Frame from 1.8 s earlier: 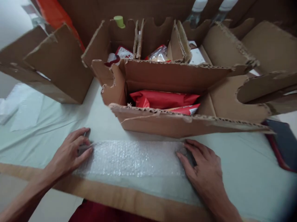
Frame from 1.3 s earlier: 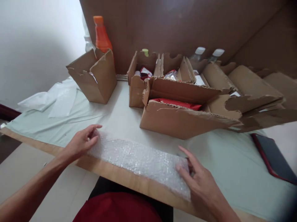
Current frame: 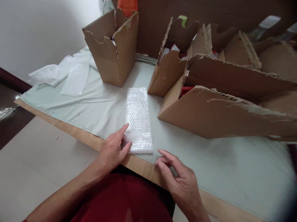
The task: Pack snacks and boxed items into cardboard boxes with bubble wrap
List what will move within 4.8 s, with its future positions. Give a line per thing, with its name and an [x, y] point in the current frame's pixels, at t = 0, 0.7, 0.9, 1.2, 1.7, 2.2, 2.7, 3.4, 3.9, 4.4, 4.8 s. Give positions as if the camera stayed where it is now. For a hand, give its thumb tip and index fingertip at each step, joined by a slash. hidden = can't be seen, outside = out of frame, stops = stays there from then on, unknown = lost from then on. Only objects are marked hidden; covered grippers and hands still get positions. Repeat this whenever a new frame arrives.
bubble wrap strip: [138, 122] [137, 123] [137, 122] [136, 121] [136, 122] [140, 129] [141, 132] [142, 139] [140, 151] [152, 155] [162, 157]
left hand: [127, 141]/[128, 125] [128, 149]/[133, 141] [129, 141]/[131, 133] [128, 145]/[132, 137] [127, 135]/[130, 128] [129, 141]/[134, 137] [131, 148]/[136, 139] [134, 144]/[136, 129] [135, 148]/[130, 133] [151, 152]/[142, 132] [161, 158]/[147, 131]
right hand: [159, 160]/[155, 148] [145, 147]/[138, 143] [149, 148]/[145, 142] [146, 145]/[138, 141] [146, 142]/[142, 135] [150, 144]/[145, 140] [150, 144]/[144, 141] [148, 144]/[143, 137] [150, 152]/[143, 147] [185, 164]/[174, 137] [170, 165]/[169, 153]

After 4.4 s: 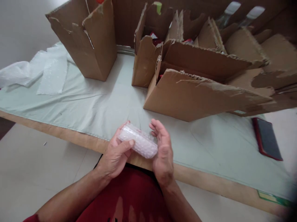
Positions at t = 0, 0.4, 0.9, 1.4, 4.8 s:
bubble wrap strip: [138, 141] [147, 143] [192, 151] [259, 73] hidden
cardboard box with red snack bags: [197, 85] [197, 85] [197, 85] [195, 96] [96, 97]
left hand: [136, 137]/[130, 122] [146, 142]/[135, 120] [170, 88]/[194, 65] [163, 97]/[173, 96] unknown
right hand: [167, 143]/[158, 122] [156, 148]/[156, 138] [209, 155]/[208, 147] [267, 77]/[271, 65] [126, 74]/[135, 60]

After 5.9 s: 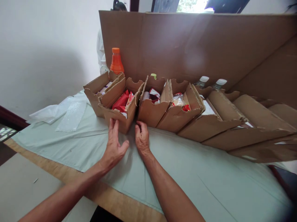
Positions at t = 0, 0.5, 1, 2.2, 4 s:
cardboard box with red snack bags: [122, 105] [129, 96] stops
cardboard box with white and purple cartons: [100, 91] [100, 91] [100, 91] [122, 147] [174, 135]
left hand: [126, 140]/[118, 119] [136, 128]/[130, 118] [133, 188]/[139, 165] [84, 221]/outside [128, 141]/[127, 128]
right hand: [137, 125]/[135, 122] [137, 127]/[134, 125] [136, 127]/[133, 126] [167, 144]/[160, 141] unknown

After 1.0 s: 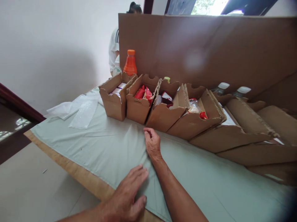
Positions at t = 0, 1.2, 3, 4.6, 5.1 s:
cardboard box with white and purple cartons: [116, 96] [136, 153] [193, 146] stops
bubble wrap strip: [84, 113] [84, 113] [84, 113] [136, 162] [154, 179]
left hand: [141, 195]/[148, 171] outside [138, 145]/[137, 131] [153, 170]/[150, 171] [129, 160]/[128, 153]
right hand: [146, 131]/[143, 130] [184, 155]/[176, 151] unknown

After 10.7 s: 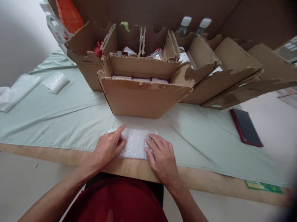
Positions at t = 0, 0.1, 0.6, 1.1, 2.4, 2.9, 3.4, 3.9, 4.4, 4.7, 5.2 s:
cardboard box with white and purple cartons: [143, 88] [143, 88] [143, 88] [143, 88] [143, 88] [143, 88] [145, 88] [120, 104] [152, 104] [124, 63] [27, 112]
bubble wrap strip: [135, 144] [136, 143] [134, 144] [138, 145] [150, 80] [147, 81] stops
left hand: [121, 139]/[125, 126] [122, 138]/[126, 125] [138, 163]/[140, 143] [122, 141]/[126, 128] [125, 78]/[123, 79] [136, 78]/[128, 84] [113, 95]/[99, 73] [79, 115]/[70, 88] [104, 120]/[83, 80] [76, 87]/[37, 39] unknown
right hand: [149, 146]/[145, 140] [149, 146]/[146, 140] [145, 150]/[143, 138] [151, 141]/[154, 144] [173, 83]/[177, 83] [164, 73]/[165, 83] [176, 98]/[187, 76] [167, 116]/[179, 81] [187, 119]/[210, 80] [160, 67]/[166, 39] [46, 82]/[56, 63]

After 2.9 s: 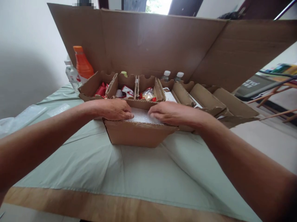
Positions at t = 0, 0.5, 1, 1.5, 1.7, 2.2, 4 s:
cardboard box with white and purple cartons: [138, 125] [139, 124] [118, 144] [143, 148] [122, 114] [23, 147] [76, 106]
left hand: [132, 116]/[124, 120] [111, 130]/[101, 110] [80, 155]/[76, 130] [104, 161]/[90, 124] [84, 134]/[62, 100] unknown
right hand: [153, 112]/[154, 119] [164, 133]/[172, 113] [156, 156]/[164, 124] [172, 161]/[183, 128] [148, 120]/[151, 98] [54, 119]/[65, 102] outside

